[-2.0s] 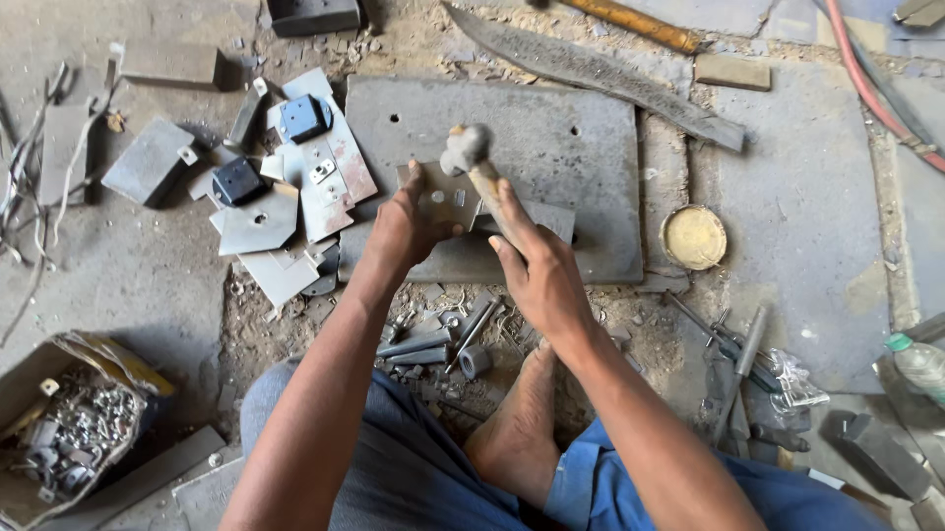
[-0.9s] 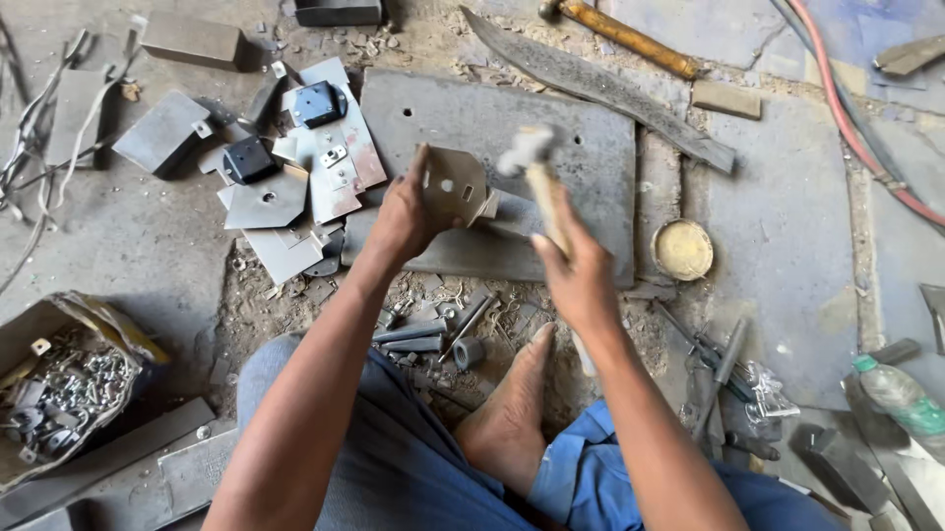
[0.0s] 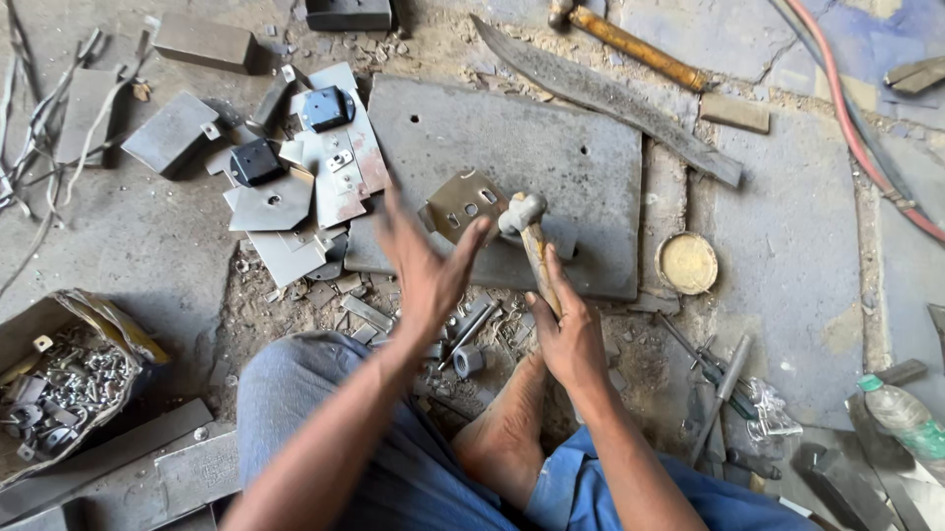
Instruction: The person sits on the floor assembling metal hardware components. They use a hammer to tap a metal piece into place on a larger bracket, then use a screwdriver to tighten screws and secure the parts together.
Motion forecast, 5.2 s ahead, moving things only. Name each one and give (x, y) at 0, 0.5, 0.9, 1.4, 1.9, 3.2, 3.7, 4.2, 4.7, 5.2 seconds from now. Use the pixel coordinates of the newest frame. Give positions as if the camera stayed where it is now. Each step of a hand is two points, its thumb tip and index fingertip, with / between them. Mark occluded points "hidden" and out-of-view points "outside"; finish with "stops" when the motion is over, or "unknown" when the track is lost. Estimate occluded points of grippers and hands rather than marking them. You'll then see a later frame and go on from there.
ball-peen hammer with worn grey handle: (539, 263) (549, 260) (646, 179) (572, 213) (483, 222) (494, 220) (539, 230) (584, 253) (543, 222) (531, 232)
slotted metal plate with bent tab: (467, 207) (448, 188) (441, 197) (443, 198) (444, 200) (441, 193) (439, 184) (512, 234) (502, 226) (493, 224)
left hand: (490, 233)/(392, 188) (429, 196)/(431, 199) (435, 199)/(427, 199) (437, 203)/(429, 203) (442, 203)/(433, 202) (438, 199)/(427, 200) (432, 188)/(424, 179) (495, 266)/(511, 247) (499, 263)/(508, 244) (491, 263)/(501, 243)
right hand: (527, 297)/(552, 246) (535, 291)/(563, 236) (591, 235)/(675, 187) (530, 254)/(579, 199) (492, 252)/(513, 195) (486, 261)/(502, 207) (527, 268)/(549, 216) (566, 286)/(599, 240) (537, 256)/(559, 205) (530, 265)/(550, 215)

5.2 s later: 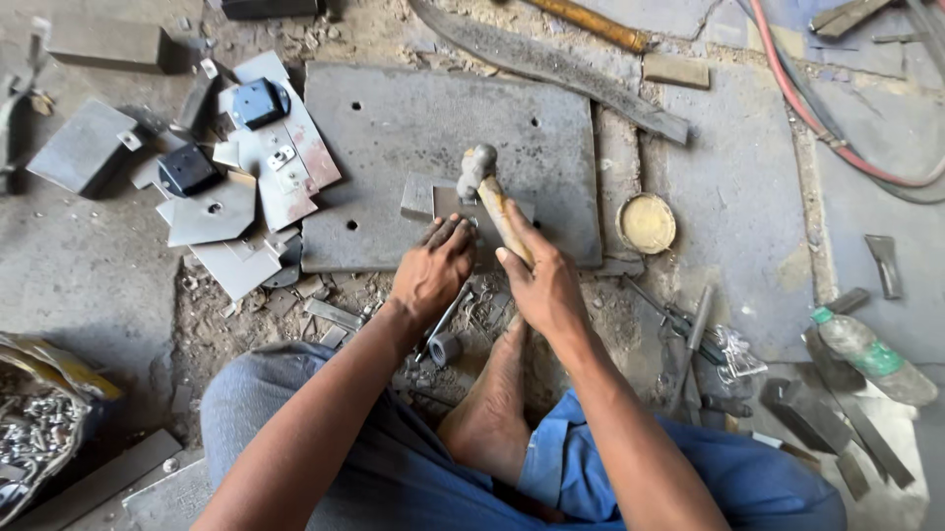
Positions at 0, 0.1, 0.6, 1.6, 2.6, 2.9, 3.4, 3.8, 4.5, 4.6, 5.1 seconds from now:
ball-peen hammer with worn grey handle: (502, 215) (524, 211) (505, 211) (536, 240) (507, 215) (483, 216) (512, 229) (586, 317) (575, 303) stops
slotted metal plate with bent tab: (461, 211) (473, 212) (464, 204) (475, 210) (465, 187) (472, 186) (464, 178) (473, 190) (580, 273) (585, 274) (632, 264)
long metal bracket plate with black lock: (279, 142) (279, 142) (279, 142) (279, 142) (279, 142) (279, 142) (279, 142) (279, 142) (284, 114) (288, 112) (451, 233)
left hand: (463, 251)/(471, 230) (470, 245)/(470, 221) (469, 246)/(472, 227) (455, 211)/(442, 230) (458, 167)/(441, 167) (447, 165)/(439, 165) (455, 162)/(437, 165) (452, 181)/(450, 195) (321, 197)/(302, 163) (324, 195)/(311, 174) (445, 334)/(449, 314)
right hand: (504, 249)/(519, 196) (515, 250)/(531, 196) (504, 242)/(518, 182) (530, 275)/(549, 227) (501, 257)/(513, 208) (487, 258)/(497, 206) (513, 268)/(527, 219) (581, 302)/(579, 283) (596, 299)/(586, 302) (603, 299)/(590, 304) (648, 286)/(635, 278)

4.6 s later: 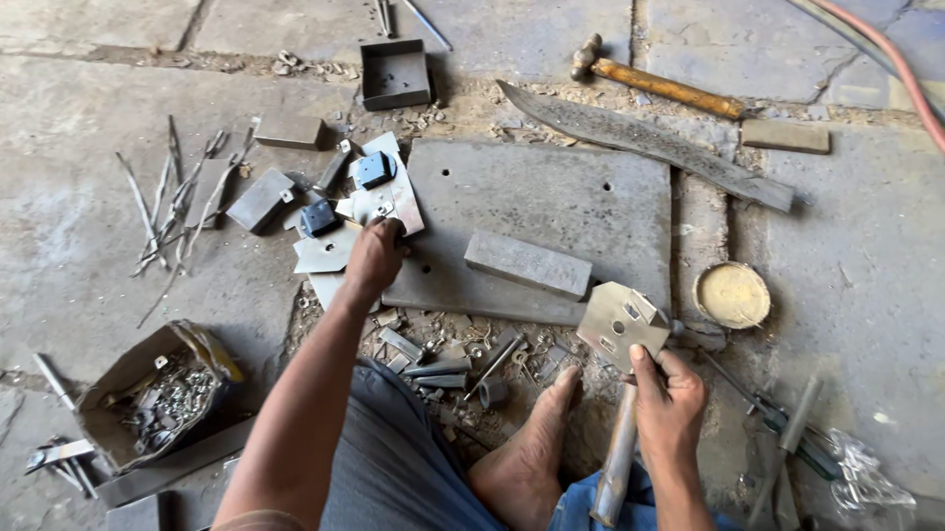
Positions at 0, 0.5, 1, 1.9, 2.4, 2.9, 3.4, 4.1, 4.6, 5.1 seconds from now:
slotted metal plate with bent tab: (620, 326) (664, 317) (542, 342) (527, 351) stops
long metal bracket plate with black lock: (385, 189) (489, 280) (522, 310) (525, 325) stops
left hand: (409, 250)/(400, 233) (483, 369)/(489, 351) (520, 434)/(533, 386) (502, 348)/(496, 317) (500, 345)/(500, 318) (500, 346)/(500, 319) (503, 347)/(502, 319) (503, 346)/(502, 323) (498, 343)/(497, 329) (499, 344)/(496, 332)
right hand: (636, 352)/(627, 357) (680, 341)/(670, 332) (559, 355)/(567, 339) (550, 364)/(568, 330) stops

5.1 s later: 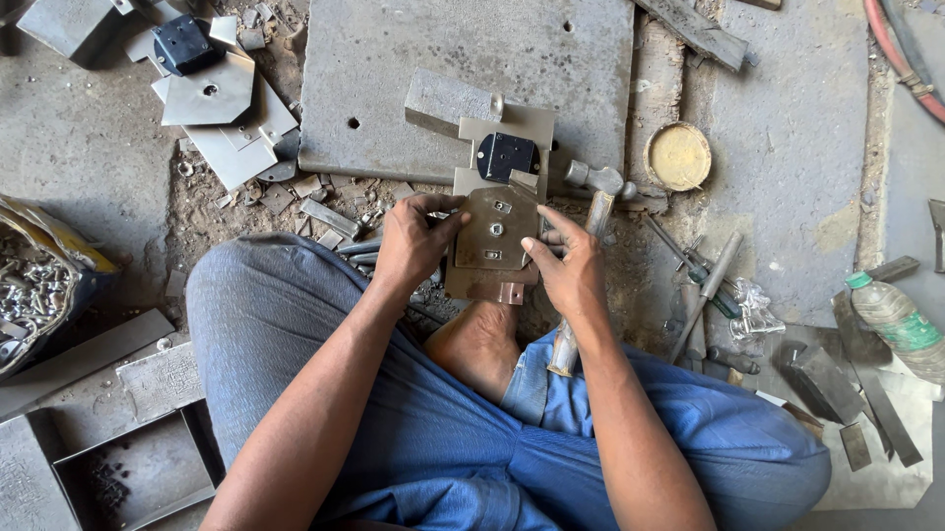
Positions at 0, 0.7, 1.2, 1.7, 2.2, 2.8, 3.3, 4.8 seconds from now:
slotted metal plate with bent tab: (496, 229) (499, 227) (499, 227) (500, 230) (496, 219) (490, 218) (496, 210) (352, 111)
left hand: (464, 216)/(458, 202) (465, 222)/(453, 212) (467, 226)/(452, 219) (468, 225)/(453, 216) (461, 219)/(449, 208) (453, 211)/(440, 201) (456, 194)/(456, 189) (335, 119)/(318, 101)
right hand: (525, 242)/(540, 206) (533, 234)/(537, 195) (532, 231)/(535, 195) (535, 231)/(537, 197) (529, 223)/(537, 184) (735, 299)/(748, 261) (754, 451)/(757, 432) (803, 384)/(842, 350)

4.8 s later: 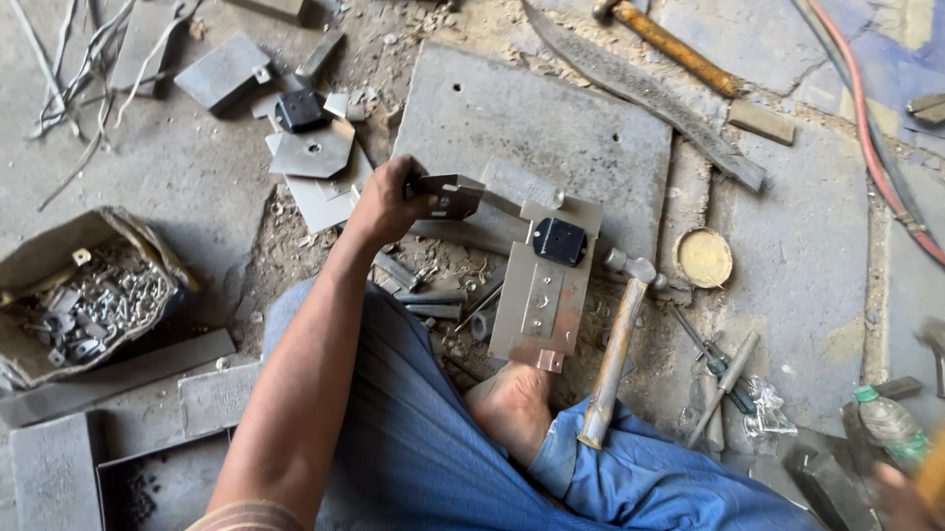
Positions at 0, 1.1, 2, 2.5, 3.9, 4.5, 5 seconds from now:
slotted metal plate with bent tab: (447, 196) (443, 206) (576, 297) (575, 309) (569, 297) (568, 299) (433, 177)
small hammer with yellow handle: (930, 469) (532, 229) (641, 241) (649, 263) (649, 263) (649, 263) (656, 250)
left hand: (432, 201)/(420, 185) (420, 209)/(431, 199) (557, 291)/(557, 277) (556, 295)/(559, 286) (550, 288)/(543, 294) (553, 289)/(548, 287) (539, 200)/(529, 194)
right hand: (852, 492)/(886, 462) (524, 287)/(540, 240) (621, 266)/(611, 255) (590, 305)/(579, 295) (579, 306)/(572, 295) (575, 307)/(572, 295) (663, 295)/(652, 282)

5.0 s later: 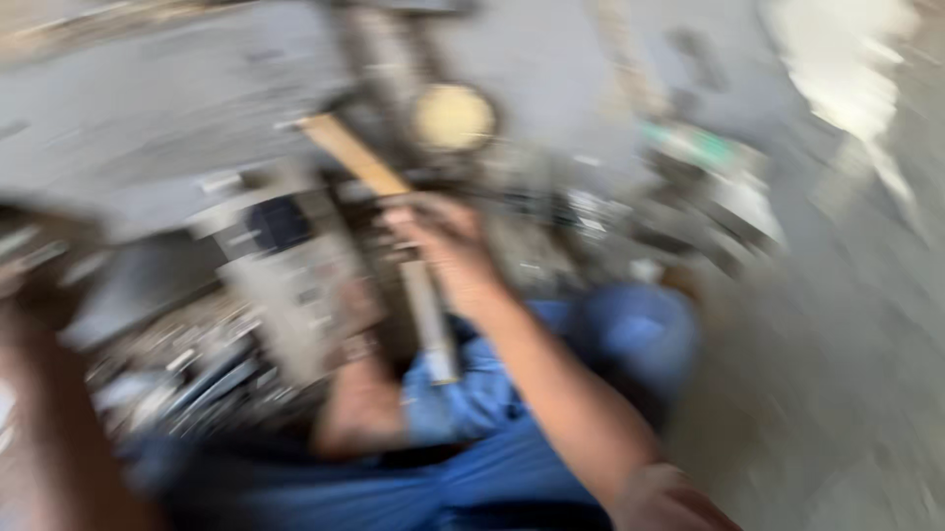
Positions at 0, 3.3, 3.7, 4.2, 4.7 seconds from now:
slotted metal plate with bent tab: (44, 263) (93, 240) stops
long metal bracket plate with black lock: (298, 273) (298, 273) (298, 273) (298, 273) (336, 248)
small hammer with yellow handle: (369, 170) (387, 206) stops
few small metal screws: hidden hidden hidden (426, 212) (447, 261)
left hand: (237, 181)/(225, 179) outside (98, 445)/(49, 431) (362, 251)/(266, 211) (400, 269)/(283, 224)
right hand: (401, 219)/(390, 207) (397, 283)/(399, 273) (368, 290)/(347, 281) (429, 190)/(418, 181) (445, 228)/(433, 219)

